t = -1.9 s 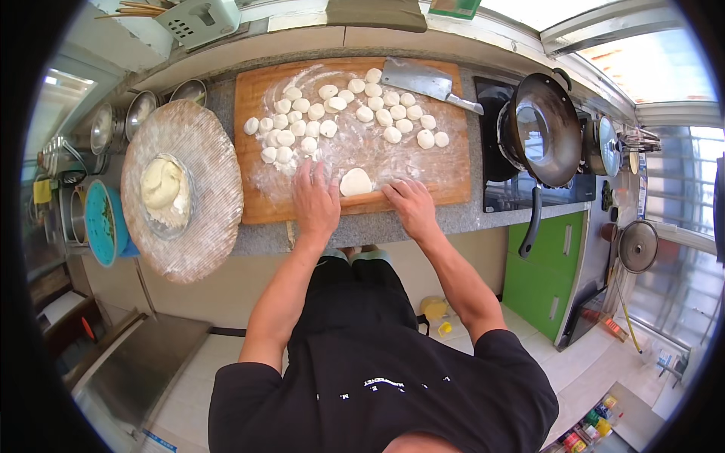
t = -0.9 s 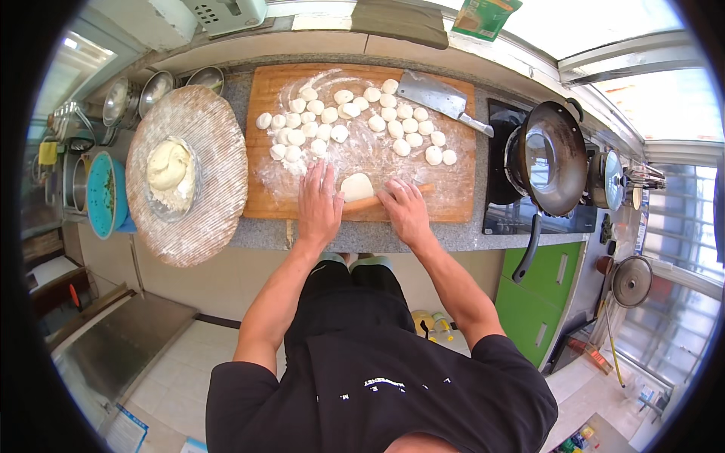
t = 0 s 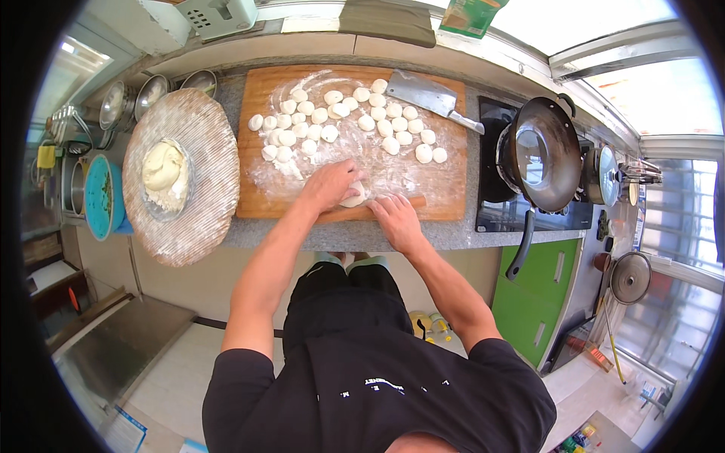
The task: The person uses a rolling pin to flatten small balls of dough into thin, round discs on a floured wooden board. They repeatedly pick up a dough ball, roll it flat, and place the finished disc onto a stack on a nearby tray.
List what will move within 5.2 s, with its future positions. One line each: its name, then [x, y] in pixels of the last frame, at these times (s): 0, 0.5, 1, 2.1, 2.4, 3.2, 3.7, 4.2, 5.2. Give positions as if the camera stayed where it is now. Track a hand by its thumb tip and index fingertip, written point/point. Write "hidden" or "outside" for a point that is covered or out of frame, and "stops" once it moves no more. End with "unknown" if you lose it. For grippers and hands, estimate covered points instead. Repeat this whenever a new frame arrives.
wooden rolling pin: [372, 208] [376, 205] [371, 189] [372, 212] [378, 208] [367, 199] [359, 196] [370, 190] [406, 182]
glass bowl of dough: [165, 179] [165, 179] [165, 179] [165, 179] [165, 179] [165, 168] [152, 156] [142, 155] [142, 155]
small piece of dough: [355, 196] [356, 189] [356, 189] [348, 175] [274, 123] [209, 139] stops
left hand: [356, 191]/[361, 175] [338, 192]/[324, 168] [337, 173]/[320, 144] [343, 164]/[345, 159] [264, 121]/[267, 113] [183, 182]/[194, 172] [161, 175]/[169, 164] [198, 180]/[209, 181] [362, 171]/[351, 151]
right hand: [379, 217]/[370, 202] [382, 211]/[377, 190] [366, 187]/[375, 154] [396, 220]/[390, 207] [390, 214]/[385, 202] [378, 207]/[370, 194] [372, 203]/[364, 190] [382, 199]/[378, 185] [415, 197]/[416, 182]

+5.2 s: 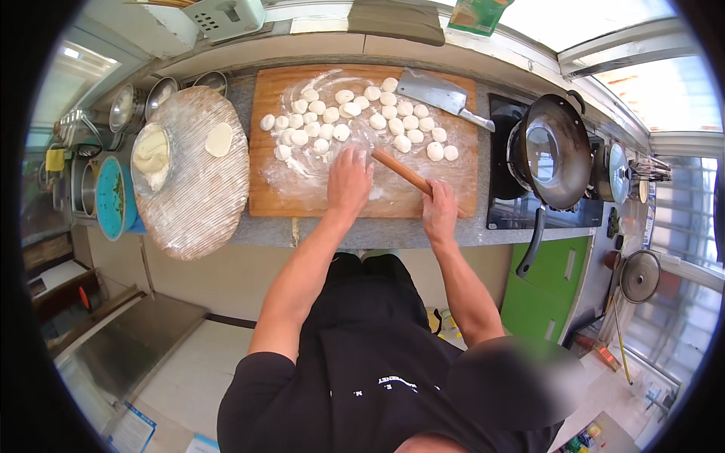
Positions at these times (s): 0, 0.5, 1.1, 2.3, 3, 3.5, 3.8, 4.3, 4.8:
wooden rolling pin: [417, 181] [426, 179] [394, 187] [393, 206] [389, 183] [385, 196] [383, 208] [377, 205] [382, 166]
small piece of dough: [297, 154] [297, 154] [297, 154] [366, 183] stops
left hand: [373, 170]/[362, 151] [399, 173]/[385, 138] [323, 166]/[320, 155] [361, 180]/[356, 179] [354, 152]/[336, 124] [353, 199]/[342, 164] [353, 198]/[352, 173] [341, 177]/[331, 168] [345, 128]/[325, 101]
right hand: [426, 196]/[428, 181] [437, 199]/[442, 186] [405, 198]/[402, 181] [399, 213]/[392, 198] [381, 177]/[396, 144] [371, 211]/[390, 175] [386, 217]/[386, 197] [397, 214]/[392, 198] [376, 149]/[393, 117]

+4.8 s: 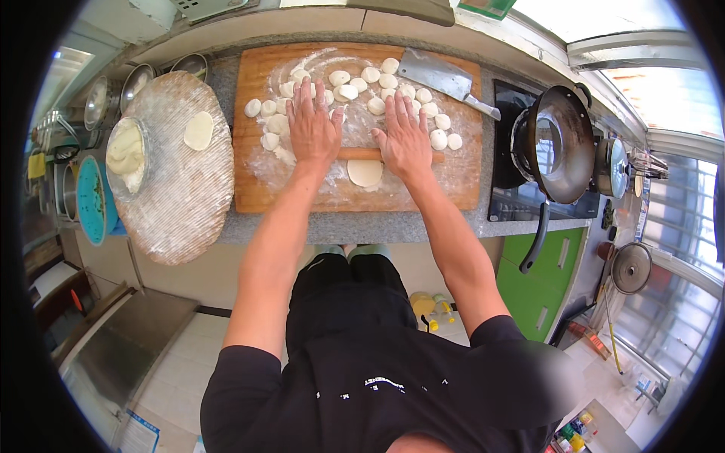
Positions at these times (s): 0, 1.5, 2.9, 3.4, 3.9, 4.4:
wooden rolling pin: [379, 154] [369, 184] [426, 169] [433, 162] [390, 185] [392, 179]
small piece of dough: [365, 171] [208, 155] [180, 190] stops
left hand: [340, 112]/[318, 83] [197, 158]/[194, 151] [407, 161]/[394, 134] [407, 157]/[391, 123] [357, 171]/[348, 145] [362, 174]/[351, 139]
right hand: [373, 135]/[392, 101] [379, 190]/[375, 178] [436, 189]/[443, 176] [441, 183]/[448, 170] [395, 192]/[396, 168] [380, 186]/[400, 148]

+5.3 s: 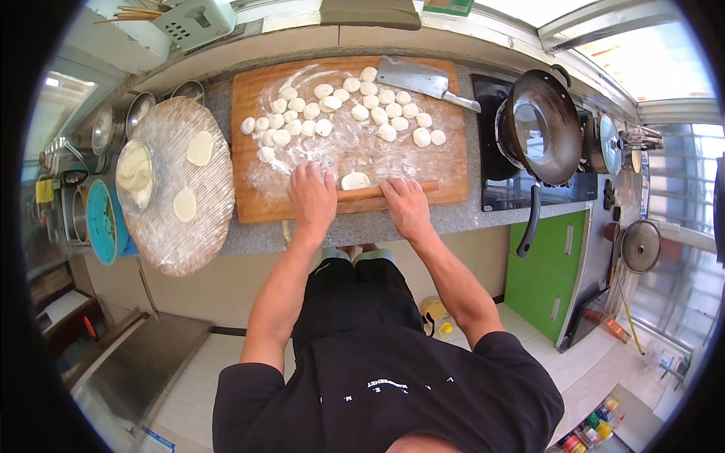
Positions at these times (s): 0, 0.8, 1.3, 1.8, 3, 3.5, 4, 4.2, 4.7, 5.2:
wooden rolling pin: [381, 191] [372, 188] [375, 186] [378, 203] [366, 185] [363, 193] [343, 182] [355, 190] [389, 181] [416, 148]
small piece of dough: [356, 181] [354, 192] [360, 185] [352, 183] [349, 176] [324, 166] [202, 190] stops
small piece of dough: [266, 154] [266, 154] [266, 154] [266, 154] [266, 154] [266, 154] [266, 154] [266, 155] [295, 159] [320, 164]
left hand: [332, 174]/[317, 165] [345, 195]/[323, 164] [355, 191]/[352, 181] [344, 176]/[341, 174] [347, 175]/[340, 165] [324, 162]/[322, 159] [194, 187]/[180, 185] [275, 160]/[265, 151] [299, 166]/[291, 161] [368, 157]/[355, 135]
right hand: [388, 200]/[383, 184] [361, 204]/[375, 160] [362, 207]/[374, 159] [383, 208]/[378, 195] [375, 192]/[367, 172] [379, 194]/[368, 184] [361, 185]/[352, 173] [375, 192]/[365, 180] [409, 190]/[406, 176] [425, 176]/[431, 162]

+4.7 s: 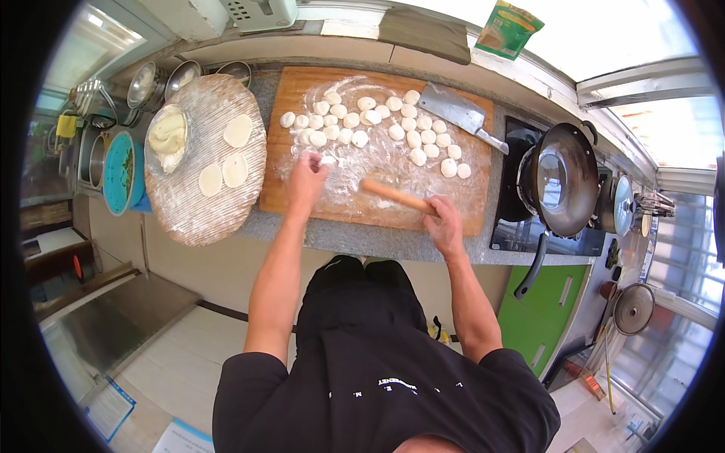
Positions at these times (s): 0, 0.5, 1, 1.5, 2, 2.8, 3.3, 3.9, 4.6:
wooden rolling pin: [410, 202] [441, 175] [424, 174] [387, 194] [385, 193] [395, 217] [389, 217] [376, 206] [377, 199]
small piece of dough: [325, 161] [348, 172] [373, 183] [373, 183] [373, 183] [374, 189] [366, 193] [364, 191] [361, 197]
left hand: [328, 168]/[321, 162] [395, 175]/[386, 151] [374, 158]/[358, 132] [358, 174]/[346, 146] [360, 187]/[356, 159] [371, 189]/[371, 174] [354, 189]/[351, 183] [345, 180]/[334, 156] [351, 191]/[343, 162]
right hand: [427, 214]/[427, 200] [444, 204]/[453, 192] [433, 200]/[439, 186] [388, 194]/[394, 163] [380, 199]/[394, 166] [406, 224]/[401, 211] [401, 224]/[398, 212] [386, 217]/[386, 198] [369, 209]/[384, 171]

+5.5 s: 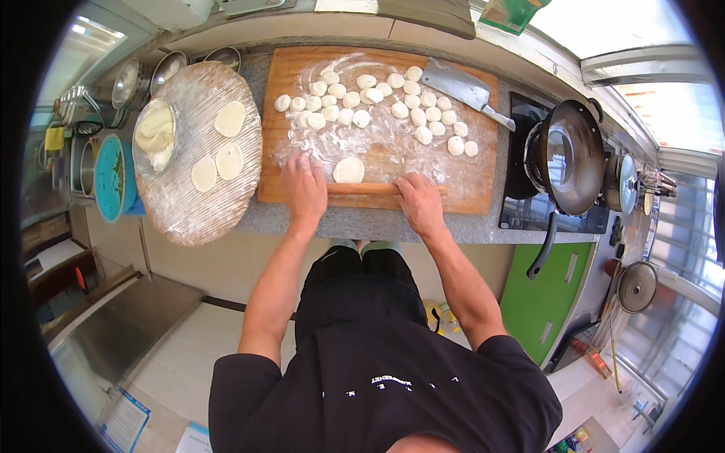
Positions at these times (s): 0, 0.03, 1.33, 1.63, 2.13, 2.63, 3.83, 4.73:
wooden rolling pin: [383, 189] [382, 188] [409, 202] [391, 188] [389, 178] [392, 191] [400, 194] [383, 166]
small piece of dough: [349, 171] [349, 171] [365, 176] [363, 173] [363, 173] [363, 173] [369, 173] [191, 195]
left hand: [321, 163]/[310, 152] [323, 164]/[310, 150] [347, 158]/[336, 158] [343, 166]/[329, 144] [349, 152]/[342, 134] [343, 169]/[334, 162] [367, 168]/[362, 159] [195, 189]/[183, 183]
right hand: [396, 198]/[395, 181] [394, 197]/[393, 179] [414, 213]/[415, 196] [394, 192]/[396, 168] [387, 180]/[393, 154] [396, 201]/[397, 183] [403, 201]/[403, 187] [394, 182]/[396, 168]

